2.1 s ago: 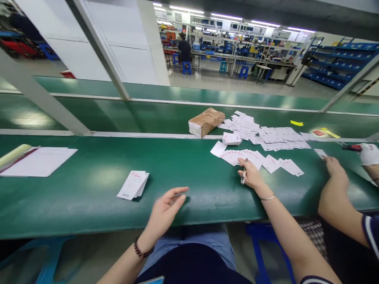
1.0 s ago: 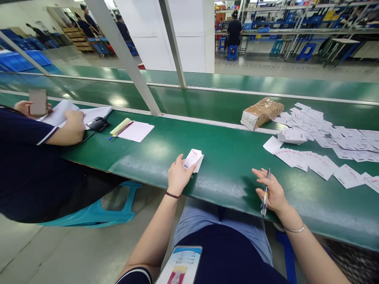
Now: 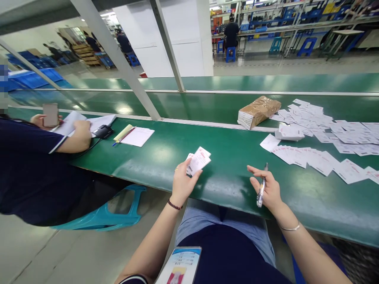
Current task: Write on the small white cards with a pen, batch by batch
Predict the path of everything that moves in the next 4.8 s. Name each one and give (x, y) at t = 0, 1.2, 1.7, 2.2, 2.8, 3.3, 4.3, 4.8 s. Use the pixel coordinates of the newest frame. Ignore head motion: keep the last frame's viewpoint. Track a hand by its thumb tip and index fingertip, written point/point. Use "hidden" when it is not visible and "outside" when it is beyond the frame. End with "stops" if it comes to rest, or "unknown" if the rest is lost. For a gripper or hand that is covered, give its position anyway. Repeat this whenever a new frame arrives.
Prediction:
ballpoint pen: (262, 186) (246, 190) (248, 192) (246, 196) (247, 197) (247, 197) (241, 194) (259, 179)
batch of small white cards: (198, 162) (216, 196) (218, 198) (217, 197) (216, 196) (216, 196) (220, 199) (231, 177)
left hand: (197, 170)/(191, 160) (214, 201)/(224, 200) (219, 206)/(227, 204) (219, 206)/(227, 206) (218, 205)/(225, 203) (218, 205)/(225, 203) (223, 210)/(229, 209) (178, 164)/(181, 162)
right hand: (250, 179)/(253, 176) (228, 187)/(237, 184) (229, 191)/(239, 187) (230, 192)/(242, 190) (231, 194)/(243, 192) (232, 196)/(244, 192) (224, 195)/(234, 189) (241, 175)/(254, 173)

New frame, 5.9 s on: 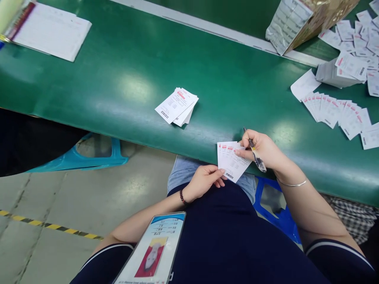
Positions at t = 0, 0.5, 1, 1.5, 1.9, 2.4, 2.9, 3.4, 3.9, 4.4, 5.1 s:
ballpoint pen: (255, 152) (274, 141) (255, 152) (252, 156) (250, 156) (250, 157) (251, 156) (263, 154) (256, 156) stops
right hand: (235, 154)/(246, 147) (269, 132)/(248, 129) (228, 155)/(229, 153) (226, 153)/(228, 156) (226, 154)/(226, 157) (226, 153)/(226, 157) (226, 154)/(226, 158) (232, 154)/(233, 157) stops

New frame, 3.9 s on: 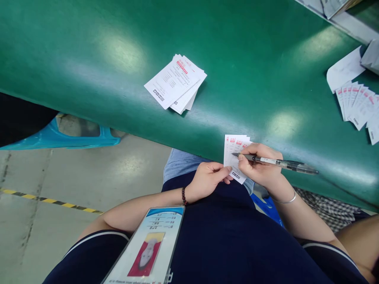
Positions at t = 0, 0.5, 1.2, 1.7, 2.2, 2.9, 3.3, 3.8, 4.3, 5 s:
ballpoint pen: (275, 163) (273, 162) (273, 163) (289, 164) (278, 165) (278, 164) (279, 164) (285, 167) (271, 169) (284, 172)
right hand: (241, 155)/(243, 160) (240, 155)/(242, 159) (240, 155)/(242, 159) (247, 157)/(250, 160) (245, 157)/(246, 161) (244, 156)/(245, 160) (245, 156)/(247, 160) (249, 159)/(250, 162) (258, 155)/(253, 147) (267, 160)/(270, 141)

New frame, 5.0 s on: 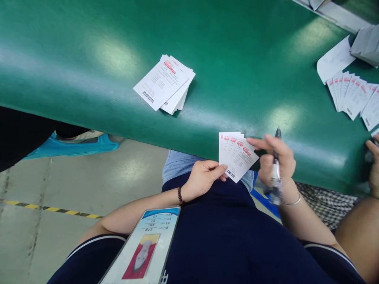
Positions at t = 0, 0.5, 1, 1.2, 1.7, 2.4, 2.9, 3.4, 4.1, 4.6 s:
ballpoint pen: (277, 166) (285, 163) (275, 166) (275, 166) (275, 165) (282, 163) (280, 169) (279, 170) (280, 169) (343, 189)
batch of small white cards: (236, 155) (234, 156) (233, 156) (233, 156) (233, 156) (234, 156) (234, 156) (234, 156) (234, 156) (246, 170)
left hand: (227, 166)/(226, 177) (227, 166)/(227, 177) (228, 166)/(227, 178) (228, 166)/(227, 177) (227, 166)/(226, 178) (227, 166)/(227, 178) (227, 166)/(226, 178) (227, 166)/(227, 177) (226, 166)/(226, 178) (224, 180)/(229, 182)
right hand: (260, 155)/(261, 136) (246, 157)/(244, 153) (241, 157)/(239, 158) (241, 157)/(239, 157) (240, 156)/(239, 157) (245, 157)/(242, 157) (244, 161)/(243, 160) (243, 160)/(242, 161) (244, 161)/(243, 161) (336, 160)/(340, 153)

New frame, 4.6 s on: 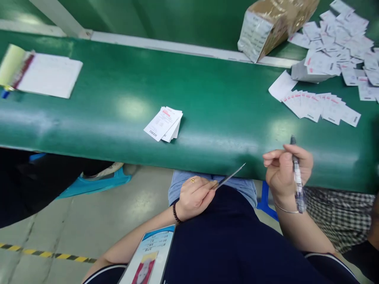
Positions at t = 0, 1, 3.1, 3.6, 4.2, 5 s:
ballpoint pen: (297, 175) (321, 153) (328, 140) (322, 132) (328, 141) (265, 156)
batch of small white cards: (230, 176) (266, 114) (311, 107) stops
batch of small white cards: (163, 124) (163, 124) (163, 124) (163, 124) (165, 121) (222, 161)
left hand: (213, 187)/(218, 188) (264, 125)/(267, 128) (321, 107)/(310, 110) (330, 120)/(322, 125) (163, 131)/(152, 117) (223, 173)/(222, 166)
right hand: (286, 153)/(286, 148) (309, 146)/(312, 137) (324, 129)/(324, 126) (316, 124)/(311, 121) (314, 134)/(315, 127) (235, 148)/(249, 144)

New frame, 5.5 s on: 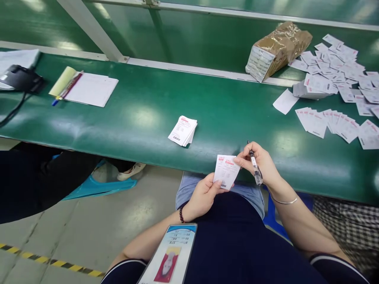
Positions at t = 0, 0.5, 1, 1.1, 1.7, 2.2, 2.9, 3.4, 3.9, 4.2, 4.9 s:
ballpoint pen: (254, 165) (257, 169) (259, 171) (259, 171) (259, 170) (257, 167) (265, 148) (246, 155) (242, 162) stops
left hand: (227, 181)/(229, 175) (228, 180)/(225, 170) (228, 179)/(222, 168) (228, 179)/(222, 167) (231, 182)/(225, 171) (232, 184)/(227, 173) (230, 178)/(232, 182) (229, 175)/(232, 183) stops
right hand: (234, 161)/(245, 156) (239, 163)/(250, 162) (239, 166)/(252, 163) (240, 167)/(253, 163) (239, 171)/(250, 163) (237, 172)/(246, 161) (247, 141)/(245, 135) (224, 162)/(224, 159) (222, 165)/(221, 168) stops

